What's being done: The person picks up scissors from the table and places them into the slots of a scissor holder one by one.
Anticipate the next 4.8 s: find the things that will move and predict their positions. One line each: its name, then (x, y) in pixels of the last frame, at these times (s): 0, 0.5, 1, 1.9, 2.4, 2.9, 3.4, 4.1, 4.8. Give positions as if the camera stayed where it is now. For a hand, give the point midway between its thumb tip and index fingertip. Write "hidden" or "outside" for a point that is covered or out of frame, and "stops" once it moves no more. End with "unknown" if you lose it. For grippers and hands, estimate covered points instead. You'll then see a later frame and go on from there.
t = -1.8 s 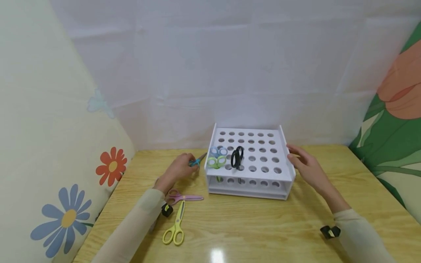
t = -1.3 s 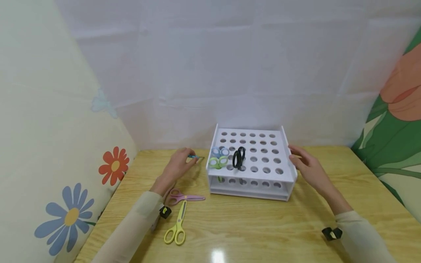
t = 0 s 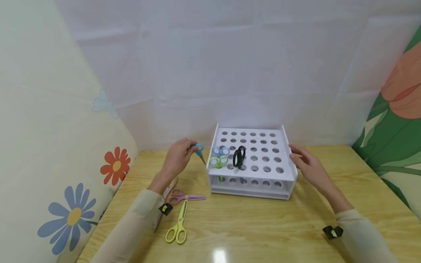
small teal scissors: (199, 152) (202, 147) (200, 143) (228, 152) (243, 154) (253, 158) (255, 164) stops
left hand: (190, 147) (193, 141) (193, 136) (220, 145) (235, 150) (246, 154) (249, 158) (250, 158) (251, 162)

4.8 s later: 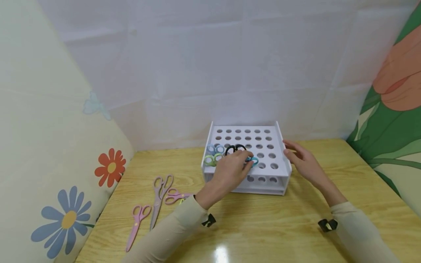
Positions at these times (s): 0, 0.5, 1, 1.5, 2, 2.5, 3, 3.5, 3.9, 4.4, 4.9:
large gray-mauve scissors: (159, 198) (159, 198) (159, 198) (159, 198) (159, 198) (159, 198) (159, 198) (153, 201) (155, 200) (156, 195) (157, 189)
left hand: (246, 160) (239, 158) (209, 164) (188, 166) (164, 167) (153, 173) (154, 183) (155, 185) (155, 184) (159, 174) (166, 165)

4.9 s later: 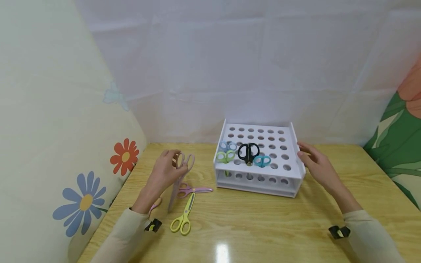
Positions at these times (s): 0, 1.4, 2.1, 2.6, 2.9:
large gray-mauve scissors: (179, 180) (202, 165) (235, 152) (261, 137) (265, 134)
left hand: (177, 159) (191, 150) (220, 133) (242, 121) (247, 117)

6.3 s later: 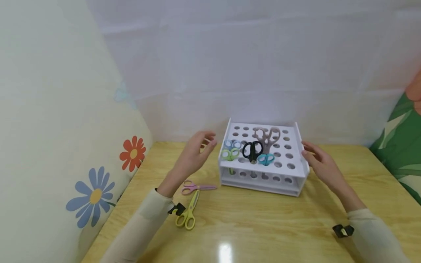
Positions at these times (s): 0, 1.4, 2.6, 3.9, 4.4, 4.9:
pink craft scissors: (198, 187) (198, 187) (198, 184) (200, 172) (230, 173) (264, 161)

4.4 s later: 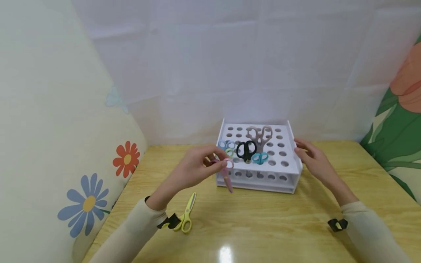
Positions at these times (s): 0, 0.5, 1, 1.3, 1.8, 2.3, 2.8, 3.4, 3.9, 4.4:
pink craft scissors: (224, 173) (257, 159) (277, 148) (283, 152) (284, 158) (286, 160) (289, 161) (285, 162) stops
left hand: (220, 163) (254, 148) (272, 137) (277, 141) (283, 149) (284, 154) (283, 154) (252, 157) (205, 156) (164, 173)

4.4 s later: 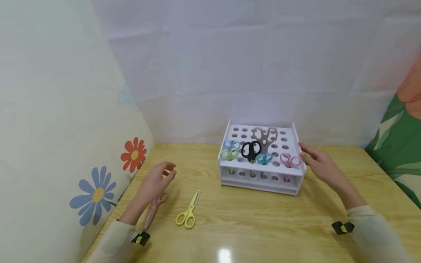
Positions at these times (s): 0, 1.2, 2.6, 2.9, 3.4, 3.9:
pink craft scissors: (154, 209) (152, 206) (163, 183) (171, 177) (181, 159) (197, 139)
left hand: (169, 170) (155, 192) (163, 172) (165, 167) (176, 150) (193, 128)

